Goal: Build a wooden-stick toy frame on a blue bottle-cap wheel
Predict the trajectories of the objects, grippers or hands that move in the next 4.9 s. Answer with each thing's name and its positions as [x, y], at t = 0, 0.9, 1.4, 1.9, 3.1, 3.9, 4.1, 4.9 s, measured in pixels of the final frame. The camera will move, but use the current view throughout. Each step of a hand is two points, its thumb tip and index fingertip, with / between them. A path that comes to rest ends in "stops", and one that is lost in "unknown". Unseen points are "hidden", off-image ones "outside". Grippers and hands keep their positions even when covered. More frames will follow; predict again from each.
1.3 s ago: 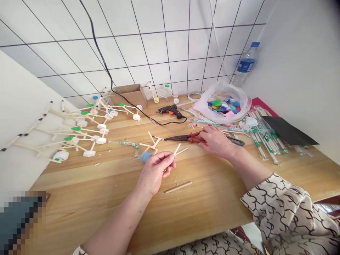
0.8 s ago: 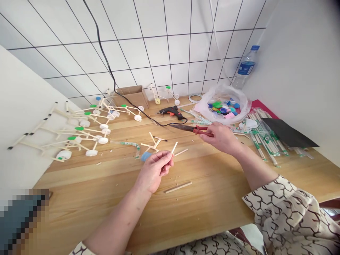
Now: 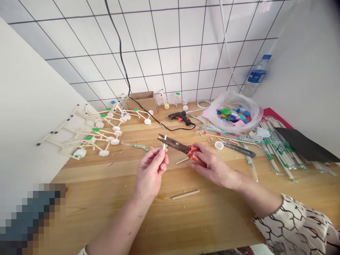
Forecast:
red-handled pliers: [186, 149] [183, 156] [185, 157] [187, 157] [202, 144] [208, 149] stops
short wooden stick: [164, 145] [175, 152] [177, 153] [179, 152] [177, 161] [188, 165] [189, 163] [152, 138]
left hand: [167, 152]/[166, 151] [172, 159]/[173, 163] [175, 158]/[175, 164] [178, 157]/[177, 163] [184, 157]/[182, 156] [189, 168]/[189, 165] [187, 169]/[186, 168] [151, 146]/[149, 146]
right hand: [192, 165]/[187, 162] [192, 168]/[188, 167] [194, 168]/[189, 156] [200, 170]/[192, 163] [205, 153]/[209, 150] [192, 163]/[189, 165] [193, 161]/[193, 165] [188, 168]/[189, 171]

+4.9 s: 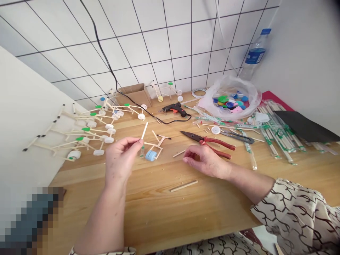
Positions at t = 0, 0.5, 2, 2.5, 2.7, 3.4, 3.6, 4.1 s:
left hand: [143, 141]/[141, 141] [146, 140]/[145, 139] [145, 141]/[147, 142] [144, 142]/[147, 144] [144, 142]/[148, 144] [144, 143]/[146, 142] [144, 142]/[145, 142] [147, 145]/[147, 145]
right hand: [184, 160]/[186, 162] [184, 162]/[186, 164] [171, 145]/[170, 146] [148, 131]/[150, 132] [146, 132]/[152, 134] stops

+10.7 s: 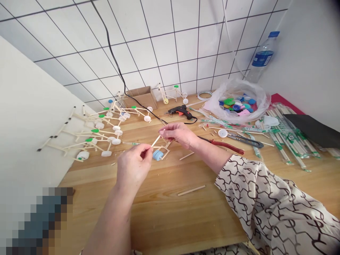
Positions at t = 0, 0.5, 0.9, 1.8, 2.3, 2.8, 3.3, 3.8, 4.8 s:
short wooden stick: [157, 140] [157, 138] [157, 139] [158, 138] [158, 137] [157, 137] [154, 138] [171, 155] [167, 162]
wooden-stick toy frame with blue bottle-cap wheel: [163, 147] [162, 147] [163, 147] [163, 147] [162, 147] [163, 146] [161, 146] [167, 148] [169, 144]
left hand: [150, 148]/[152, 150] [150, 148]/[152, 149] [150, 148]/[152, 148] [149, 147]/[152, 148] [149, 147]/[152, 148] [148, 147]/[152, 148] [148, 147]/[152, 149] [160, 156]/[164, 159] [160, 159]/[165, 164]
right hand: [157, 135]/[160, 134] [157, 137]/[160, 136] [157, 137]/[160, 136] [163, 140]/[159, 135] [158, 139]/[159, 136] [157, 138]/[160, 137] [156, 138]/[160, 137] [169, 142]/[170, 144] [182, 152]/[174, 155]

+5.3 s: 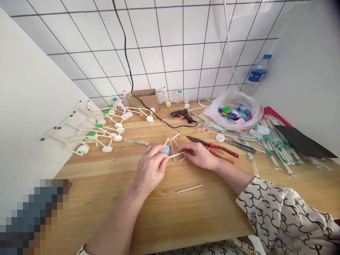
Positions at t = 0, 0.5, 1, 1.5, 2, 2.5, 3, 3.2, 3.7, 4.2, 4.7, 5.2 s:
short wooden stick: [176, 154] [176, 154] [176, 152] [183, 153] [197, 171] stops
left hand: [165, 156]/[168, 160] [164, 156]/[168, 160] [166, 155]/[169, 158] [160, 148]/[157, 146] [162, 142]/[162, 148] [162, 143]/[162, 149] [162, 144]/[163, 147] [162, 145]/[163, 147] [162, 146]/[162, 146] [161, 147]/[161, 142] [163, 145]/[163, 143] [163, 146]/[165, 145]
right hand: [185, 154]/[178, 154] [183, 156]/[175, 155] [181, 156]/[175, 151] [184, 152]/[181, 157] [190, 150]/[188, 152] [178, 149]/[179, 154] [178, 149]/[179, 152] [178, 149]/[179, 152] [178, 149]/[179, 152] [178, 151]/[178, 154] [177, 154]/[177, 158] [177, 158]/[176, 161]

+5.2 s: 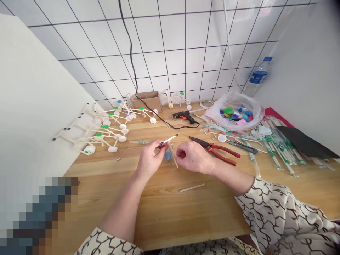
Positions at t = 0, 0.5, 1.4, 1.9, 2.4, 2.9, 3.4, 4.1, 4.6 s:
wooden-stick toy frame with blue bottle-cap wheel: [169, 147] [169, 148] [170, 156] [170, 160] [169, 162] [168, 160] [170, 158] [183, 135] [178, 138]
left hand: [167, 146]/[168, 145] [168, 147]/[168, 146] [169, 151]/[170, 151] [172, 156]/[171, 155] [173, 156]/[170, 155] [172, 156]/[170, 154] [175, 155]/[172, 153] [180, 155]/[181, 148] [185, 141]/[184, 136]
right hand: [179, 158]/[179, 161] [179, 160]/[179, 163] [174, 154]/[173, 153] [173, 161]/[172, 156] [172, 162]/[172, 158] [171, 161]/[172, 157] [170, 157]/[175, 155] [189, 133]/[188, 134] [185, 138]/[183, 140]

